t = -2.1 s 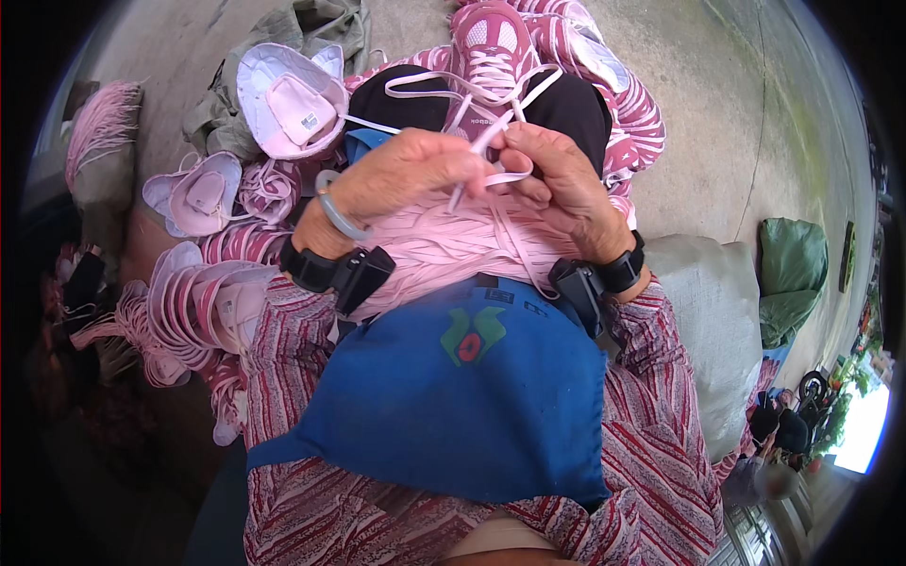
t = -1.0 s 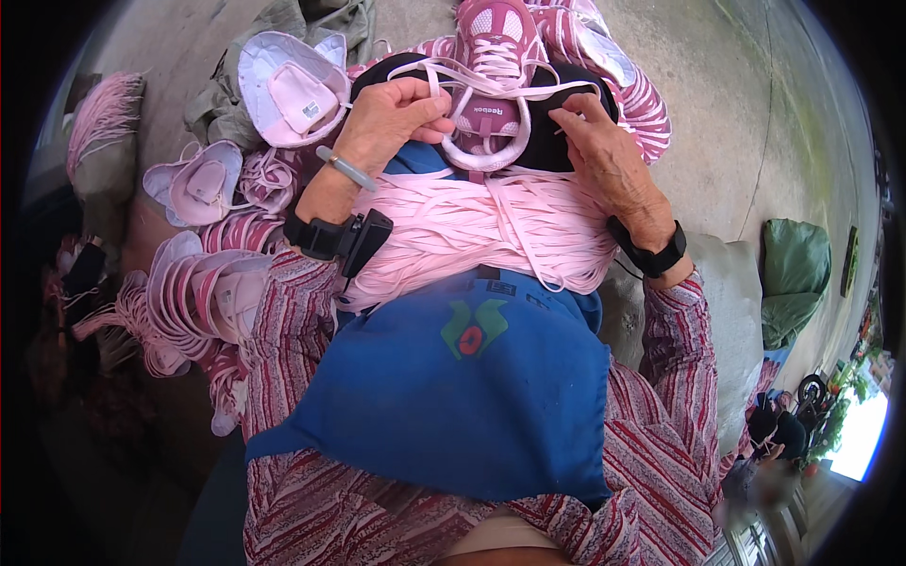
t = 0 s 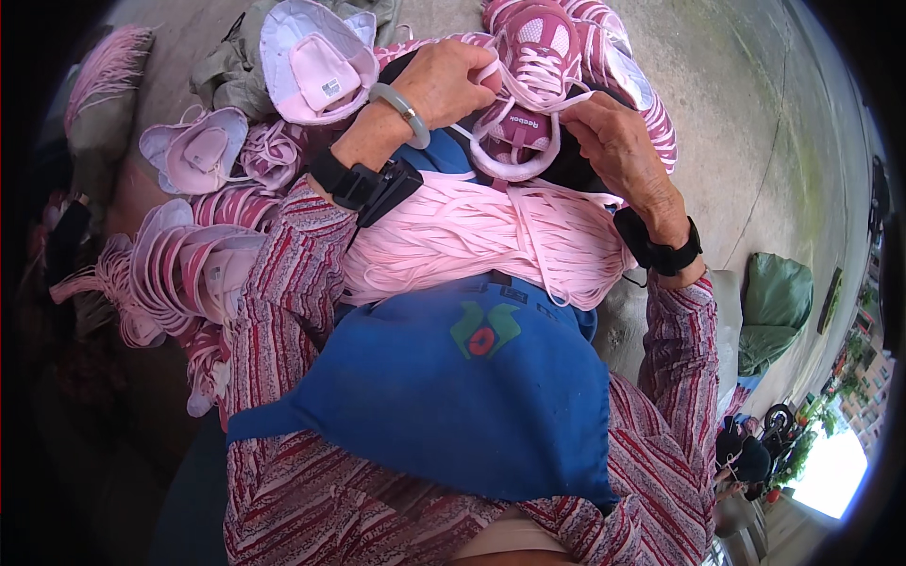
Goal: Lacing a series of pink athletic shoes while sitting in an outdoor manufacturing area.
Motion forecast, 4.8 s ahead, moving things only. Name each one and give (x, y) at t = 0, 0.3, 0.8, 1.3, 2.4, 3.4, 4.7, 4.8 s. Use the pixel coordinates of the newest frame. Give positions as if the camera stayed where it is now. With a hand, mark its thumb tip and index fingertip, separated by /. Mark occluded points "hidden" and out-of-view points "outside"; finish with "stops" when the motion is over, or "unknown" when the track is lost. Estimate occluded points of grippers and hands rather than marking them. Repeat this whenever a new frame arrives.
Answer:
pink athletic shoe upper: (529, 88) (529, 88) (528, 87) (529, 83) (531, 73) (530, 80) (343, 37) (343, 37)
pink flat shoelace: (535, 102) (536, 99) (546, 103) (545, 93) (523, 80) (537, 30) hidden hidden
left hand: (485, 90)/(480, 87) (486, 90)/(486, 85) (502, 81)/(501, 75) (509, 86)/(505, 76) (501, 101)/(490, 90) (514, 134)/(508, 122) (536, 47)/(503, 28) (522, 52)/(493, 38)
right hand: (574, 125)/(565, 116) (572, 119)/(568, 118) (570, 137)/(573, 127) (573, 138)/(572, 119) (520, 117)/(529, 115) (608, 83)/(594, 68) (577, 103)/(578, 67) (592, 95)/(586, 57)

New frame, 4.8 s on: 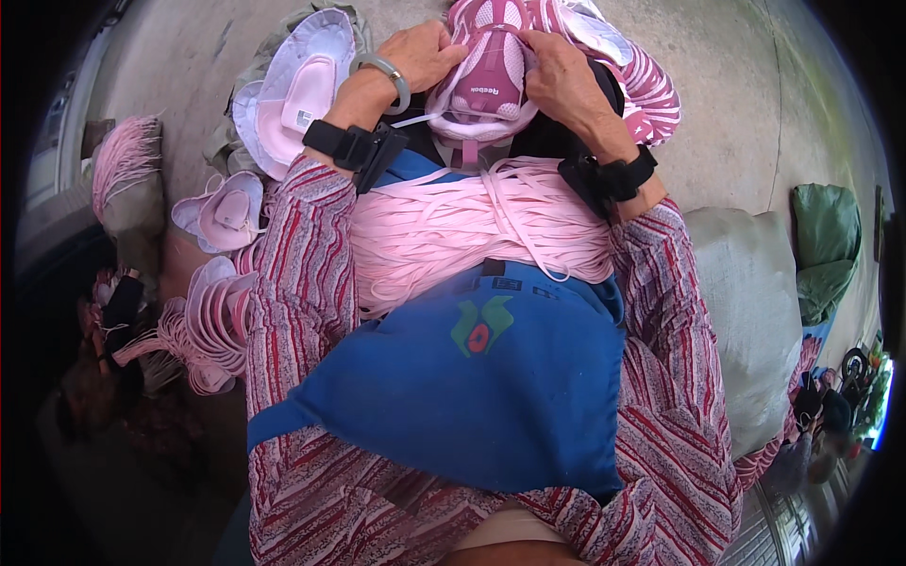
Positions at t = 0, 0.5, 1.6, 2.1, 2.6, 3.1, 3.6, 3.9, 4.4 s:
pink flat shoelace: hidden hidden hidden hidden hidden hidden hidden (628, 188) (743, 207)
left hand: (464, 50)/(438, 47) (469, 79)/(462, 94) (461, 106)/(478, 58) (471, 113)/(507, 81) (360, 110)/(367, 96) (503, 146)/(507, 74) (579, 154)/(578, 145) (595, 207)/(614, 164) (607, 207)/(623, 154)
right hand: (540, 65)/(520, 32) (520, 62)/(501, 32) (503, 104)/(535, 93) (514, 105)/(521, 103) (514, 100)/(525, 98) (641, 165)/(633, 156) (639, 186)/(629, 173) (641, 192)/(635, 181) (848, 194)/(846, 187)

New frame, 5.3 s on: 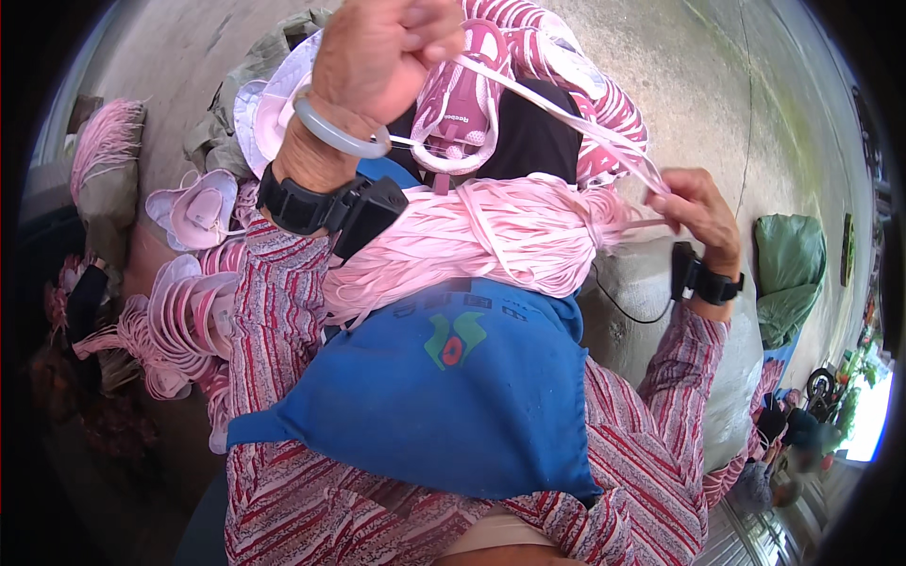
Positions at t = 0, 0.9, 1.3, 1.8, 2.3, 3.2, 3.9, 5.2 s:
pink flat shoelace: (559, 113) (559, 113) (397, 185) (475, 149) (469, 182) (452, 154) (464, 170) (509, 163)
left hand: outside (388, 127)/(403, 157) (330, 189)/(323, 198) (360, 113)/(350, 111) (357, 106)/(356, 93) (357, 97)/(347, 95) (453, 97)/(433, 98) (452, 140)/(456, 154)
right hand: (656, 202)/(656, 210) (764, 58)/(743, 56) (458, 199)/(454, 202) (810, 98)/(779, 64) (598, 113)/(594, 117) (560, 128)/(556, 122) (521, 126)/(521, 119) (495, 77)/(506, 79)

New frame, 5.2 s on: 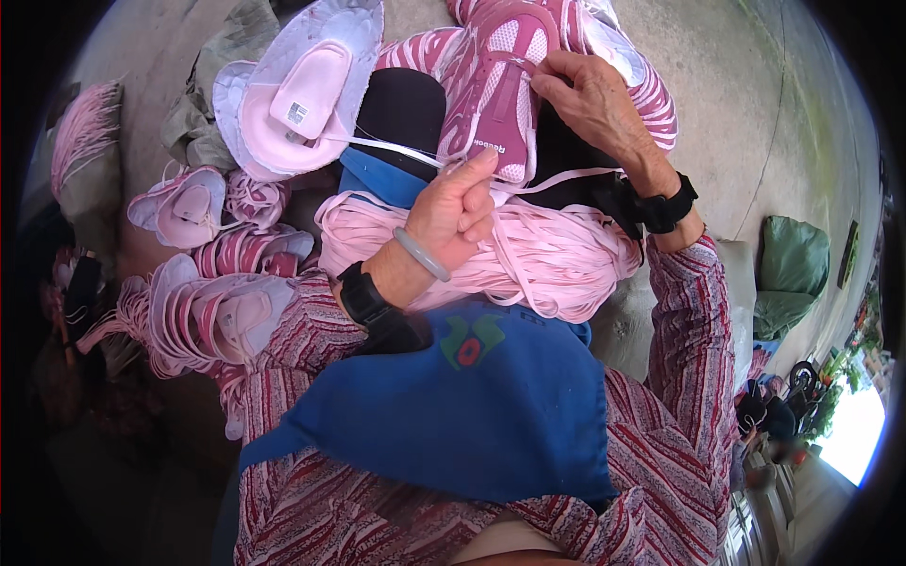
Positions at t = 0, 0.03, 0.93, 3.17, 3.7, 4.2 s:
pink athletic shoe upper: (498, 92) (498, 93) (503, 98) (523, 50) stops
pink flat shoelace: (545, 181) (545, 182) (524, 196) (435, 150) (445, 150) (506, 90)
left hand: (483, 150)/(486, 166) (488, 153)/(488, 170) (499, 70)/(487, 75) (421, 36)/(423, 32) (432, 34)/(438, 25) (501, 35)/(505, 34)
right hand: (537, 74)/(546, 75) (538, 75)/(547, 77) (529, 84)/(535, 85) (449, 72)/(458, 68) (438, 46)/(443, 19) (530, 25)/(526, 15)

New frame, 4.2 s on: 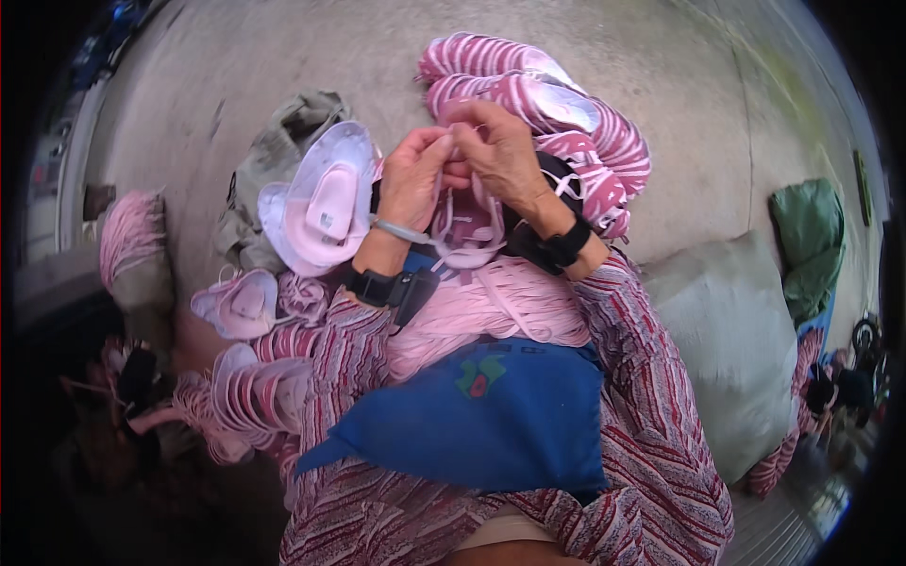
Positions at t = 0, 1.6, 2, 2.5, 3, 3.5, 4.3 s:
pink athletic shoe upper: (467, 212) (462, 182) (446, 202) (446, 202) (446, 202) (464, 179) (463, 186)
pink flat shoelace: (460, 177) hidden (409, 164) (431, 183) (438, 183) (462, 152) (463, 154)
right hand: (460, 125)/(457, 118) (482, 196)/(476, 162) (440, 191)/(434, 164) (489, 153)/(475, 141) (776, 172)/(780, 150) (497, 154)/(495, 148) (488, 155)/(489, 145)

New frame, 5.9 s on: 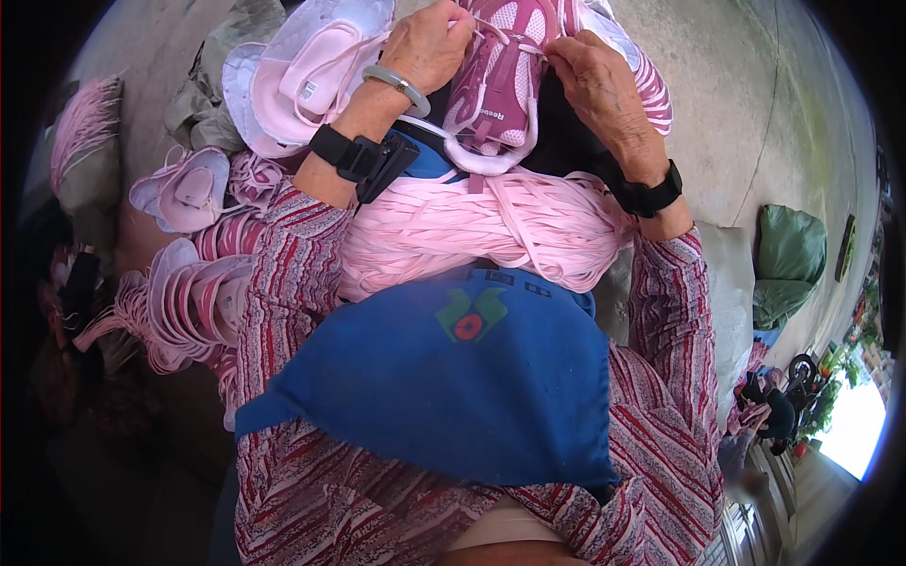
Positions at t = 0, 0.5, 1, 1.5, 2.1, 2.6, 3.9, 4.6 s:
pink athletic shoe upper: (500, 82) (499, 81) (503, 84) (502, 85) (503, 86) (501, 90) (511, 70) (515, 66)
pink flat shoelace: (507, 40) (510, 39) (513, 41) (515, 42) (511, 42) (506, 41) (418, 30) (417, 30)
left hand: (471, 26)/(466, 29) (479, 25)/(478, 30) (494, 25)/(484, 25) (497, 27)/(486, 29) (481, 53)/(475, 44) (484, 42)/(482, 28) (520, 59)/(501, 42) (521, 53)/(501, 37)
right hand: (557, 54)/(553, 47) (567, 44)/(568, 37) (559, 52)/(558, 48) (553, 48)/(554, 47) (547, 57)/(557, 59) (546, 48)/(554, 56) (539, 81)/(545, 65) (550, 72)/(554, 67)

